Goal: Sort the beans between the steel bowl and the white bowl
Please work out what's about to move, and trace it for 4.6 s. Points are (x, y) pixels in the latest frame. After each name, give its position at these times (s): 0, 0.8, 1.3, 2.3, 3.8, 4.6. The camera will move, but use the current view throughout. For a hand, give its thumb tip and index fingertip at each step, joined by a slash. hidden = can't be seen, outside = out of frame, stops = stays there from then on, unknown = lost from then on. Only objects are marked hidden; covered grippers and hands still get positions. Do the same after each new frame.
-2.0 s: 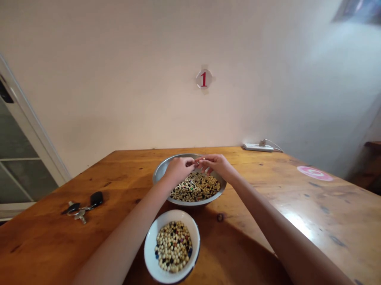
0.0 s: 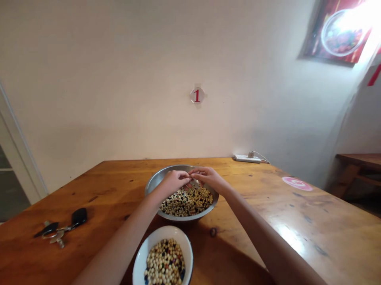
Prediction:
small bean: hidden (192, 178) (184, 178) (176, 242) hidden hidden
left hand: (192, 179)/(192, 182) (192, 179)/(193, 181) (183, 178)/(184, 177) (175, 240)/(180, 242) (184, 208)/(184, 202) (177, 201)/(181, 202)
right hand: (192, 176)/(188, 175) (193, 179)/(193, 178) (199, 171)/(200, 171) (198, 173)/(200, 173) (195, 173)/(196, 173) (195, 170)/(193, 174)

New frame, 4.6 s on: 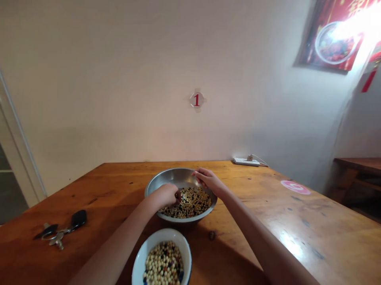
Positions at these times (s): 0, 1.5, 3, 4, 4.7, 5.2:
left hand: (176, 204)/(181, 204) (182, 183)/(184, 176) (184, 188)/(189, 182) (184, 188)/(189, 182) (183, 185)/(185, 180) (182, 186)/(185, 182)
right hand: (194, 173)/(193, 177) (190, 182)/(188, 186) (188, 186)/(187, 190) (188, 188)/(187, 191) (190, 184)/(185, 181) (190, 181)/(187, 182)

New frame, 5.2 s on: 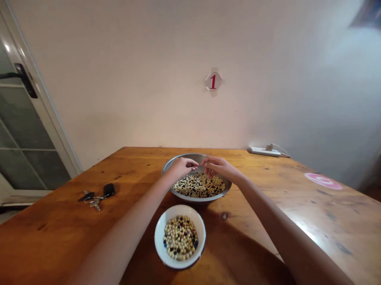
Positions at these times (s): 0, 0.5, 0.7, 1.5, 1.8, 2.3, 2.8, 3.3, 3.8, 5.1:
right hand: (204, 164)/(201, 165) (183, 192)/(175, 201) (180, 206)/(171, 214) (202, 166)/(200, 168) (200, 169)/(199, 171) (201, 168)/(201, 169) (200, 167)/(201, 168) (202, 168)/(202, 169) (201, 168)/(201, 169) (202, 168)/(198, 167)

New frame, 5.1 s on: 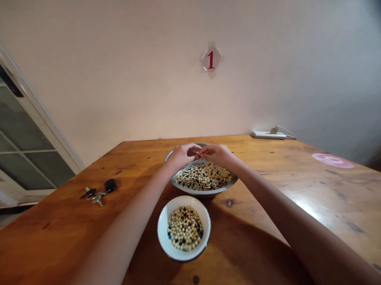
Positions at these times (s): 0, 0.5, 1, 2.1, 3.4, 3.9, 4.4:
left hand: (199, 159)/(202, 151) (199, 160)/(202, 151) (200, 159)/(202, 150) (198, 154)/(198, 145) (197, 152)/(197, 144) (199, 154)/(200, 144) (198, 152)/(198, 142)
right hand: (203, 156)/(199, 156) (202, 156)/(199, 156) (203, 156)/(199, 156) (205, 153)/(200, 149) (205, 152)/(204, 150) (202, 154)/(202, 150) (201, 155)/(201, 150)

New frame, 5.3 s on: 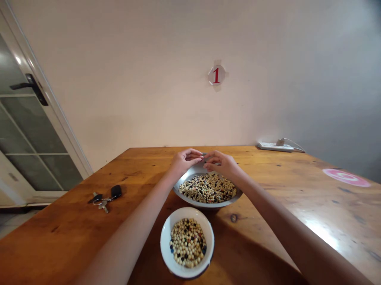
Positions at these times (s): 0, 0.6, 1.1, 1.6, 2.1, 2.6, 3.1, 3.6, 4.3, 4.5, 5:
thin metal wire: (204, 158) (203, 159) (185, 148) (189, 149) (203, 154) (200, 152) (202, 155) hidden hidden hidden (207, 155)
small red bean: (202, 158) (202, 158) (182, 149) (187, 149) (200, 152) (198, 150) (200, 154) hidden hidden hidden hidden
small pale bean: hidden hidden hidden (196, 198) (208, 155) (205, 160) (203, 159) (203, 159) (204, 159) (204, 159) hidden
left hand: (203, 161)/(201, 155) (203, 162)/(201, 157) (182, 148)/(178, 146) (187, 149)/(184, 147) (200, 153)/(197, 150) (197, 151)/(195, 148) (195, 153)/(194, 151) (199, 154)/(197, 151) stops
right hand: (206, 166)/(205, 159) (205, 168)/(205, 164) (204, 177)/(203, 177) (199, 200)/(194, 199) (207, 157)/(209, 158) (207, 159)/(205, 163) (205, 161)/(206, 164) stops

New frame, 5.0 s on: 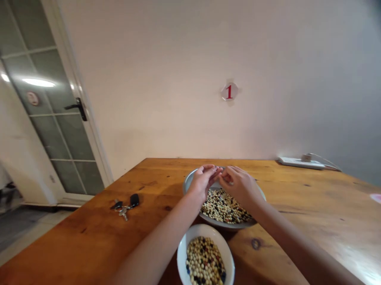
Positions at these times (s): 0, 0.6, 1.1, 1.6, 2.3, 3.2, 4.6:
thin metal wire: (223, 169) (222, 170) (219, 169) (216, 168) (216, 168) (223, 168) (195, 149)
small red bean: hidden hidden hidden (211, 170) (210, 169) (221, 167) (190, 151)
left hand: (215, 169)/(211, 167) (217, 168)/(213, 166) (216, 167)/(214, 166) (212, 173)/(213, 168) (210, 170)/(213, 167) (221, 167)/(222, 171) (191, 148)/(191, 152)
right hand: (221, 177)/(224, 181) (219, 176)/(221, 179) (220, 176)/(221, 177) (222, 173)/(224, 176) (223, 173)/(224, 175) (224, 172)/(222, 171) (206, 238)/(204, 234)

